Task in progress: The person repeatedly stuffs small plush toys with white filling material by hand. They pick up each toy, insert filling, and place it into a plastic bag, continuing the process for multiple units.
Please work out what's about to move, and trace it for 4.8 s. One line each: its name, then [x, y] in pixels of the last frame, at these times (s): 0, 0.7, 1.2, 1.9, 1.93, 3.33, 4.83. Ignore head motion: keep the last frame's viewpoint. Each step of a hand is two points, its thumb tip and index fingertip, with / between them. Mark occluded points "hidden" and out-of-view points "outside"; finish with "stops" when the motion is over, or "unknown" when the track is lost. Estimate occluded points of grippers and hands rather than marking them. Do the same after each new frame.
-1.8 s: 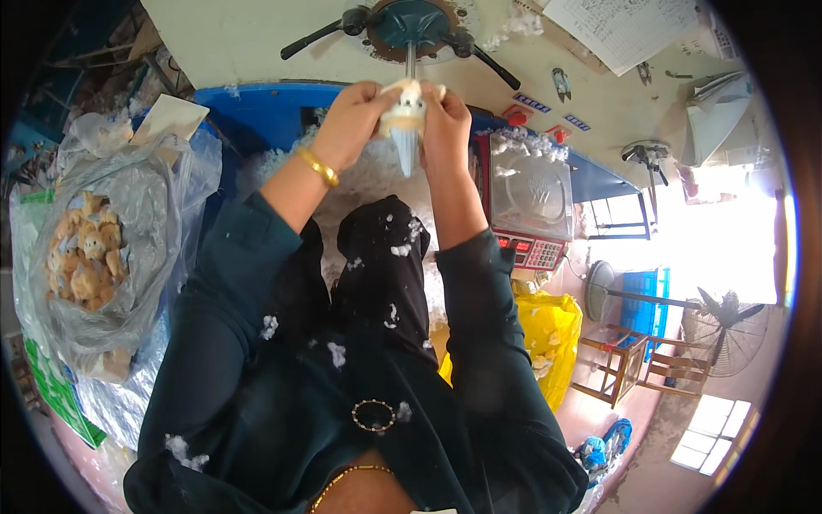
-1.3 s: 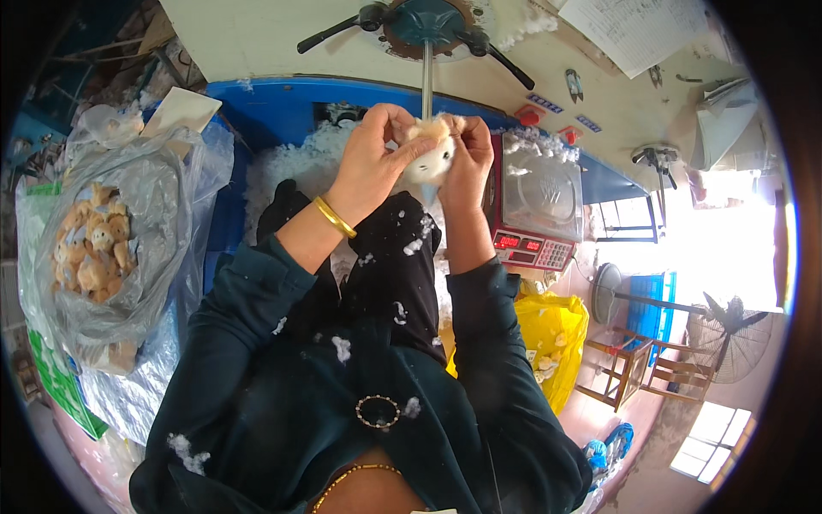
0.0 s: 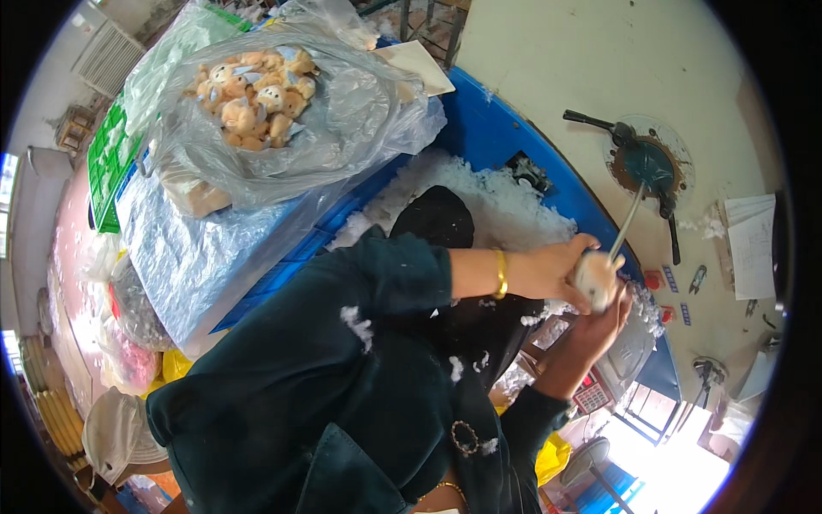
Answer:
cream plush toy with blue cone: hidden [315, 81] [546, 242] [594, 258] [594, 260] [600, 254] [583, 296]
left hand: [579, 310]/[590, 249] [310, 93]/[302, 83] [534, 240]/[538, 218] [600, 243]/[596, 240] [598, 246]/[595, 240] [606, 223]/[602, 232] [561, 221]/[557, 214]
right hand: [618, 293]/[616, 288] [551, 316]/[553, 310] [548, 248]/[547, 248] [610, 254]/[601, 258] [610, 255]/[601, 259] [624, 248]/[621, 257] [602, 313]/[605, 317]

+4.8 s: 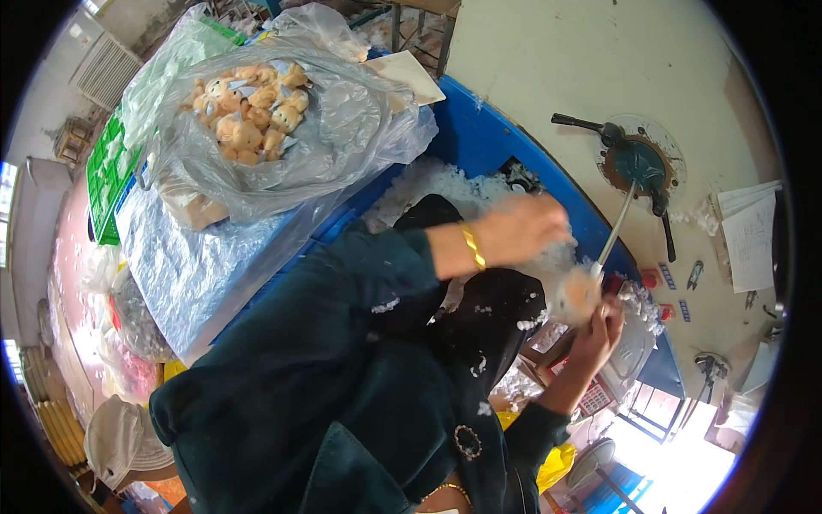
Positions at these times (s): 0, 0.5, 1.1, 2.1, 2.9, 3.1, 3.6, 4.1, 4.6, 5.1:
cream plush toy with blue cone: hidden [281, 118] [521, 239] [608, 216] [583, 251] [593, 265] [587, 263] [573, 303] hidden hidden
left hand: [550, 221]/[546, 215] [284, 138]/[280, 129] [512, 243]/[526, 217] [617, 199]/[612, 200] [586, 226]/[578, 225] [593, 248]/[584, 247] [587, 238]/[580, 236] [547, 231]/[542, 227] [291, 119]/[292, 100] [346, 120]/[351, 123]
right hand: [597, 312]/[601, 316] [561, 382]/[567, 379] [519, 248]/[534, 233] [627, 211]/[620, 213] [607, 258]/[605, 264] [613, 264]/[612, 268] [607, 268]/[611, 269] [594, 323]/[604, 315] [559, 405]/[565, 401] [499, 271]/[509, 250]

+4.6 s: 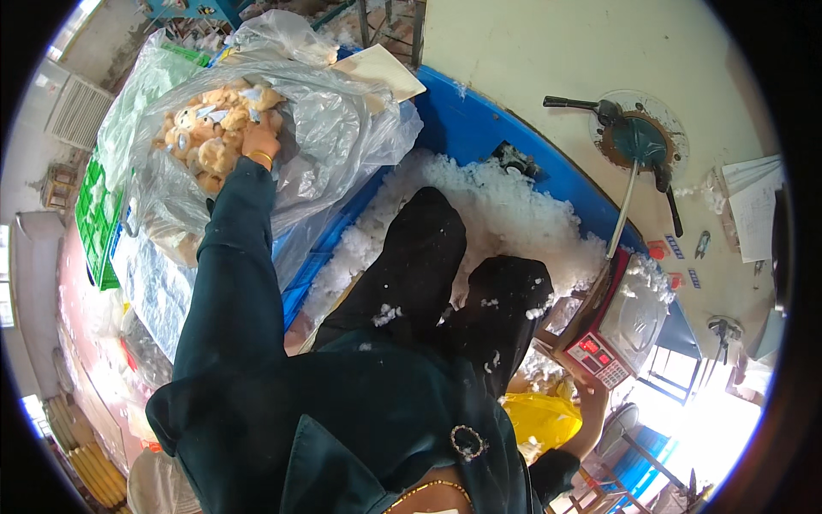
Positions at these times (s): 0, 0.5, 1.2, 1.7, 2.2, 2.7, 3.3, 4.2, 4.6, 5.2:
cream plush toy with blue cone: hidden [354, 136] [562, 274] [590, 248] [601, 222] [586, 237] [599, 249] hidden hidden hidden
cream plush toy with blue cone: hidden [318, 171] [524, 279] [559, 257] [571, 228] [555, 236] [565, 256] [557, 291] [564, 261] [586, 252]
left hand: [273, 132]/[271, 113] [326, 133]/[333, 136] [556, 264]/[553, 260] [591, 230]/[588, 228] [602, 203]/[599, 207] [584, 210]/[574, 207] [586, 231]/[574, 227] [579, 269]/[582, 264] [557, 272]/[557, 261] [586, 232]/[586, 234]
right hand: [578, 387]/[584, 382] [506, 271]/[514, 248] [588, 279]/[575, 270] [610, 236]/[605, 242] [623, 206]/[614, 212] [610, 235]/[612, 245] [618, 246]/[621, 255] [556, 311]/[556, 300] [545, 283]/[562, 278] [611, 249]/[599, 257]

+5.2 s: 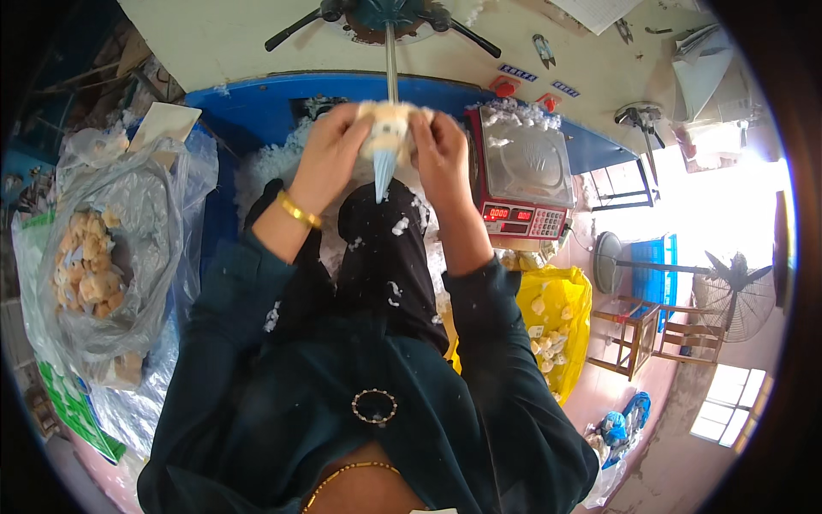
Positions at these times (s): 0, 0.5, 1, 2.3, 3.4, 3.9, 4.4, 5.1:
cream plush toy with blue cone: [387, 136] [388, 104] [380, 132] [505, 250] hidden hidden hidden hidden
cream plush toy with blue cone: [112, 220] [112, 220] [112, 220] [112, 220] [315, 195] [356, 187] [372, 186] [390, 78]
left hand: [366, 121]/[375, 121] [369, 87]/[375, 95] [366, 113]/[357, 113] [163, 177]/[161, 171] [280, 189]/[281, 178] [340, 176]/[346, 171] [375, 164]/[375, 167] [381, 51]/[376, 68]
right hand: [410, 115]/[409, 131] [407, 76]/[399, 86] [402, 108]/[410, 116] [516, 232]/[522, 232] [322, 201]/[319, 181] [400, 167]/[386, 171] [395, 167]/[392, 169] [402, 57]/[401, 68]

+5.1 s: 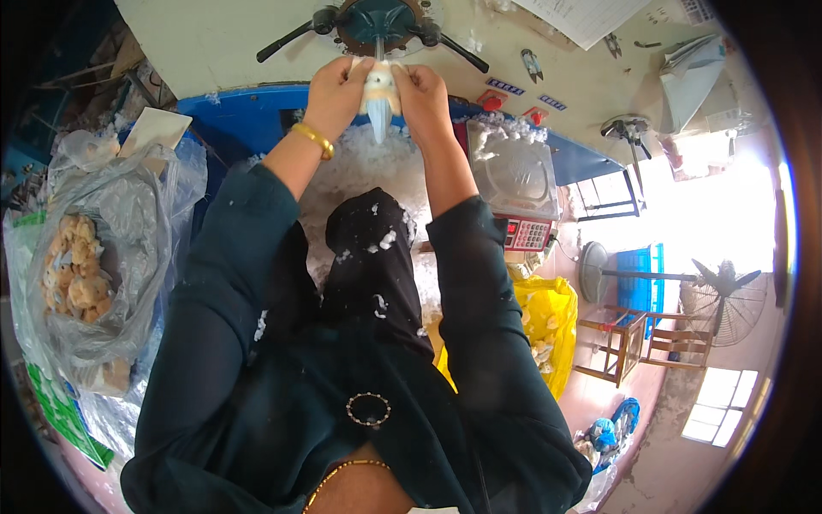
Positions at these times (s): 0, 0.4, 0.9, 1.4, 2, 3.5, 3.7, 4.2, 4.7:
cream plush toy with blue cone: [379, 93] [388, 139] [389, 145] [391, 148] [367, 194] hidden hidden hidden hidden
cream plush toy with blue cone: hidden hidden hidden hidden hidden [319, 194] [356, 194] [381, 114] [378, 107]
left hand: [370, 66]/[365, 82] [374, 111]/[361, 128] [370, 124]/[360, 148] [363, 131]/[365, 136] [343, 154]/[335, 152] [295, 177]/[298, 181] [339, 173]/[330, 179] [369, 102]/[358, 109] [365, 90]/[356, 104]
right hand: [391, 72]/[389, 83] [403, 113]/[408, 118] [406, 118]/[412, 122] [411, 121]/[416, 123] [440, 166]/[441, 166] [323, 175]/[329, 170] [363, 174]/[369, 175] [388, 87]/[390, 102] [392, 80]/[398, 93]

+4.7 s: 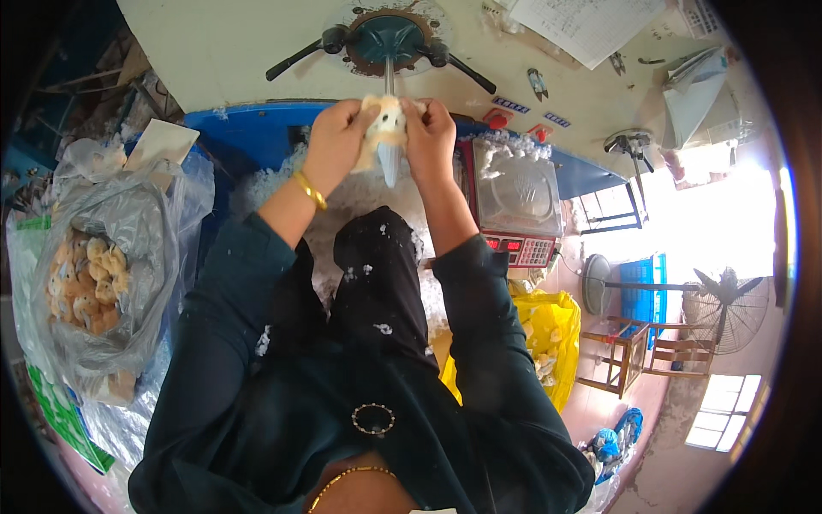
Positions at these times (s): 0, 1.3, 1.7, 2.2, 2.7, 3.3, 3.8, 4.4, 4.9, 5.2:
cream plush toy with blue cone: [387, 126] [399, 167] [406, 195] [514, 196] [492, 193] hidden hidden hidden hidden hidden
cream plush toy with blue cone: [363, 157] [380, 210] [348, 227] [350, 225] [361, 227] [374, 237] [370, 227] [377, 230] [379, 204] [390, 133]
left hand: [375, 110]/[365, 123] [383, 166]/[378, 161] [356, 184]/[361, 177] [350, 233]/[361, 201] [351, 221]/[361, 212] [374, 240]/[386, 208] [369, 232]/[360, 209] [360, 226]/[358, 218] [373, 185]/[376, 189] [380, 99]/[382, 111]
right hand: [401, 100]/[406, 112] [415, 140]/[425, 150] [431, 183]/[440, 187] [546, 203]/[545, 215] [492, 200]/[511, 181] [383, 247]/[385, 229] [386, 210]/[392, 204] [394, 210]/[399, 192] [397, 182]/[401, 186] [392, 92]/[396, 105]

